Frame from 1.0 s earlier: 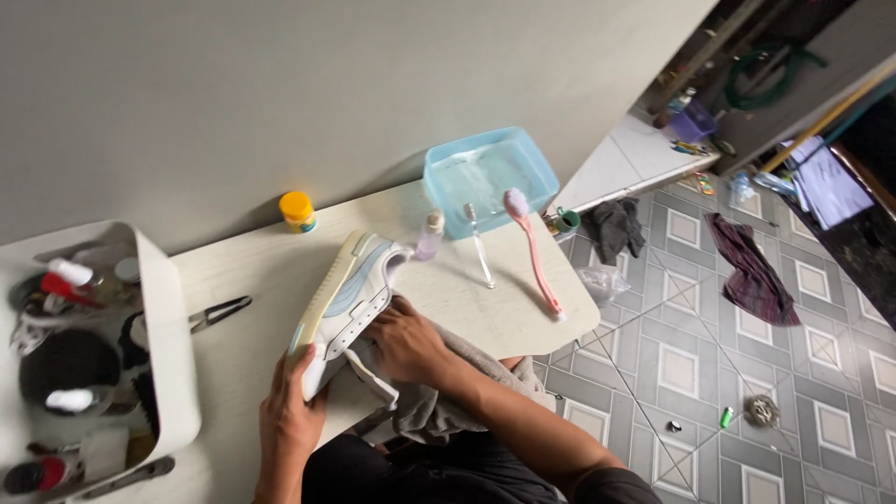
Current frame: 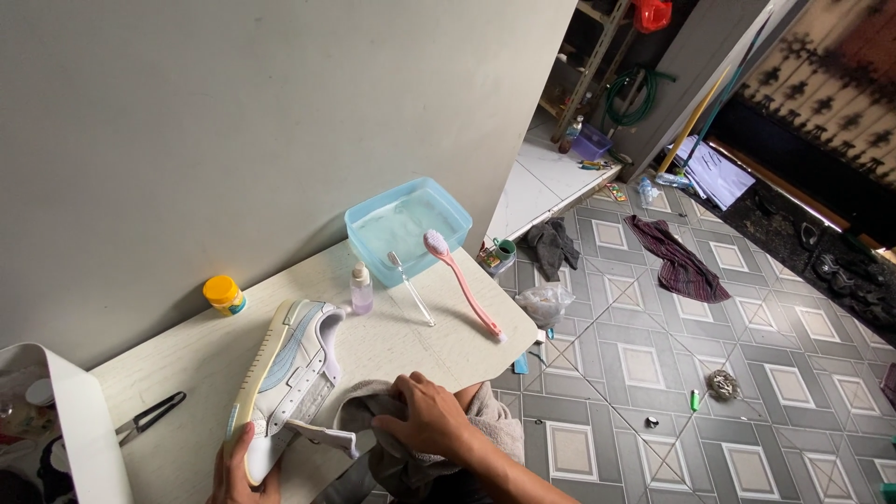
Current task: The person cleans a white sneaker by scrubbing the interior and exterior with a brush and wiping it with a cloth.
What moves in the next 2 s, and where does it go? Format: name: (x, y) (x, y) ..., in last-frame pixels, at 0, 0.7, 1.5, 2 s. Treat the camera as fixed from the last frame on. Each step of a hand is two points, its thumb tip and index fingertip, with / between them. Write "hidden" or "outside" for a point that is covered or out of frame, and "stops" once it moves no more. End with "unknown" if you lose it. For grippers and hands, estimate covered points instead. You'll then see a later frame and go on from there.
grey-beige cloth: (413, 437) (390, 495) (427, 431) (441, 400)
left hand: (263, 457)/(250, 428) (278, 453)/(244, 426) (278, 471)/(254, 429) (380, 459)/(354, 443)
right hand: (377, 419)/(396, 396) outside/(384, 500) (402, 446)/(396, 449) (417, 444)/(418, 435)

